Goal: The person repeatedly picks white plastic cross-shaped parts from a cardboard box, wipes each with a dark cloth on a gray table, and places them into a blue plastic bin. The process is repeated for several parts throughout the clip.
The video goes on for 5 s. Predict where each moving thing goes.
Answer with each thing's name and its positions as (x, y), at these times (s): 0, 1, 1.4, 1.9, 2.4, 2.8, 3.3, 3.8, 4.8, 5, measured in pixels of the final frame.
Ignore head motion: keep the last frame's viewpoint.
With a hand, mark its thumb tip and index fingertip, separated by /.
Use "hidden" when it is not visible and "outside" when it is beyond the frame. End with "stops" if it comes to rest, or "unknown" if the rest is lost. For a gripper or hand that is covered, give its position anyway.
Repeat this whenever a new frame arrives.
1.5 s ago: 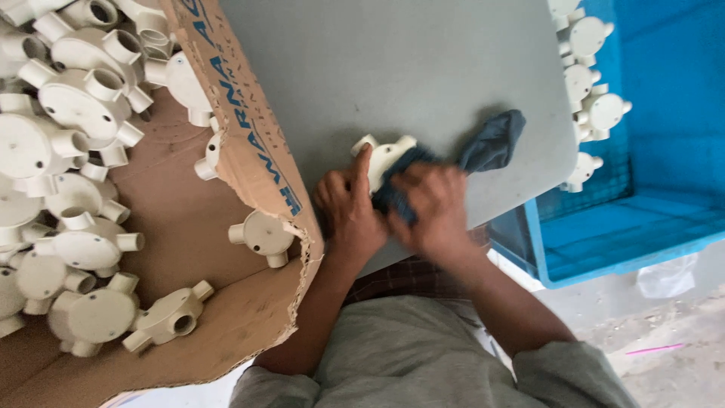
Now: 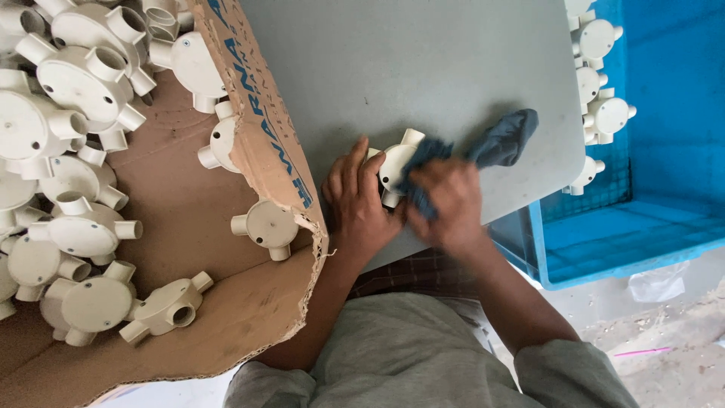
white cross-shaped plastic junction box: (397, 165) (390, 163) (392, 166) (396, 158) (394, 159) (392, 160) (390, 157) (389, 153) (394, 161) (393, 160)
dark blue cloth: (471, 159) (477, 158) (482, 152) (485, 152) (482, 154) (480, 154) (477, 159) (477, 158) (488, 150) (490, 144)
left hand: (416, 195)/(383, 154) (399, 198)/(376, 142) (403, 190)/(374, 144) (413, 194)/(386, 146) (394, 189)/(383, 153) (402, 187)/(380, 154) (406, 197)/(385, 149) (400, 195)/(386, 149) (410, 195)/(389, 159) (408, 194)/(391, 162)
right hand: (408, 206)/(409, 178) (410, 196)/(416, 177) (418, 183)/(420, 170) (418, 179)/(422, 166) (416, 188)/(417, 177) (411, 194)/(413, 189) (411, 194)/(413, 175) (401, 195)/(402, 186) (413, 200)/(414, 173) (420, 181)/(414, 164)

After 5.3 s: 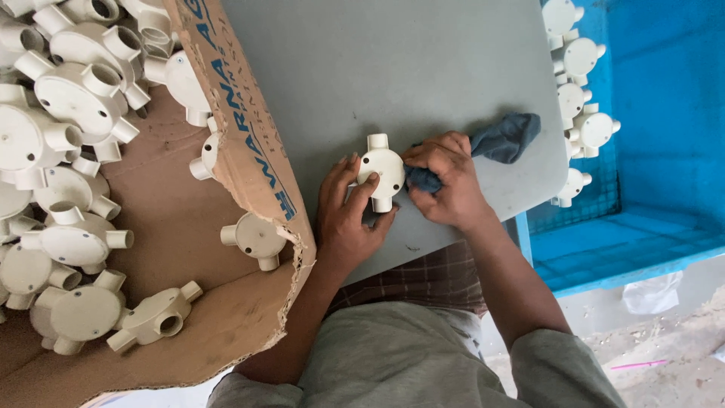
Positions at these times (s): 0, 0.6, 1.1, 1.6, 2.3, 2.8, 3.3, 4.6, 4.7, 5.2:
dark blue cloth: (478, 146) (476, 163) (469, 174) (465, 163) (459, 160) (474, 156) (459, 168) (474, 164) (467, 168) (462, 171)
left hand: (394, 206)/(378, 175) (398, 208)/(377, 178) (390, 202)/(380, 171) (387, 205)/(383, 181) (388, 209)/(386, 180) (397, 208)/(387, 179) (380, 195)/(382, 172) (396, 205)/(385, 170) stops
right hand: (403, 180)/(405, 165) (405, 196)/(405, 166) (395, 211)/(400, 174) (402, 187)/(400, 180) (419, 203)/(417, 184) (409, 185)/(410, 174) (402, 200)/(396, 186) (418, 184)/(422, 166) (400, 193)/(404, 171) (407, 214)/(399, 202)

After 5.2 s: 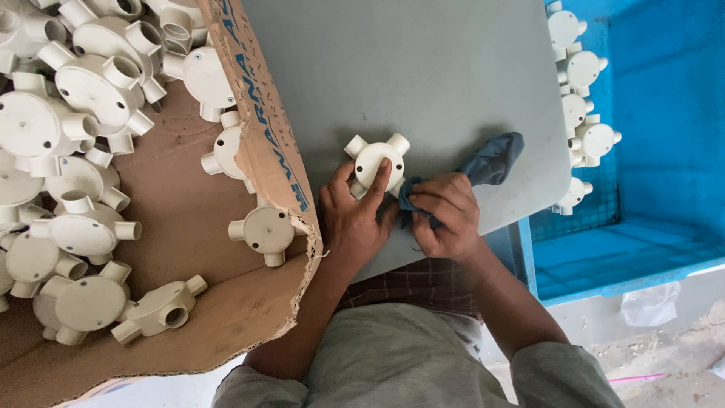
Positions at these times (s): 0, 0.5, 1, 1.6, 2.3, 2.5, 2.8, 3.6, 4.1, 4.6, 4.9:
white cross-shaped plastic junction box: (378, 167) (382, 168) (409, 183) (402, 175) (404, 178) (408, 180) (403, 179) (397, 175) (387, 177) (392, 179) (396, 181)
dark blue cloth: (470, 171) (476, 169) (462, 172) (476, 156) (468, 164) (469, 167) (479, 158) (476, 171) (464, 182) (471, 175) (485, 166)
left hand: (399, 203)/(390, 161) (387, 195)/(380, 167) (399, 212)/(391, 177) (400, 210)/(383, 166) (391, 201)/(383, 174) (383, 206)/(384, 177) (393, 200)/(383, 173) (407, 216)/(379, 172) (407, 216)/(388, 158) (396, 200)/(372, 161) (403, 212)/(390, 161)
right hand: (414, 212)/(407, 200) (428, 198)/(427, 190) (416, 215)/(420, 207) (424, 177)/(419, 166) (404, 204)/(387, 190) (411, 216)/(394, 207) (425, 190)/(415, 163) (417, 201)/(399, 187) (399, 218)/(385, 203) (414, 208)/(393, 197) (421, 186)/(402, 171)

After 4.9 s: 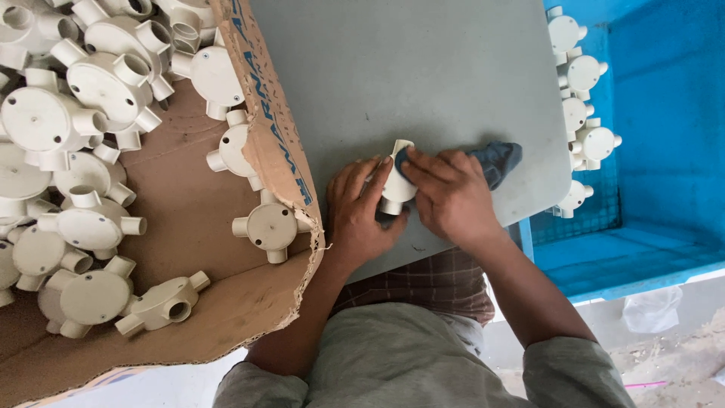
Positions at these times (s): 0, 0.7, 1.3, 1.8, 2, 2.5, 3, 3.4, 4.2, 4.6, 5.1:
white cross-shaped plastic junction box: (398, 179) (398, 179) (397, 171) (394, 172) (396, 170) (388, 171) (411, 173) (511, 175) outside (670, 210) (617, 196)
dark blue cloth: (485, 163) (485, 169) (473, 176) (485, 163) (480, 168) (459, 186) (451, 176) stops
left hand: (404, 210)/(392, 159) (405, 214)/(387, 159) (405, 200)/(371, 157) (401, 206)/(376, 163) (403, 203)/(372, 163) (401, 204)/(361, 168) (419, 218)/(359, 162) (501, 231)/(463, 163) (709, 249)/outside (648, 250)/(677, 188) (594, 230)/(615, 196)
right hand: (422, 184)/(404, 168) (420, 183)/(402, 163) (414, 207)/(400, 187) (417, 175)/(398, 157) (422, 195)/(407, 173) (429, 202)/(429, 171) (436, 193)/(437, 159) (527, 200)/(546, 165) (719, 236)/outside (651, 235)/(677, 222) (606, 222)/(619, 210)

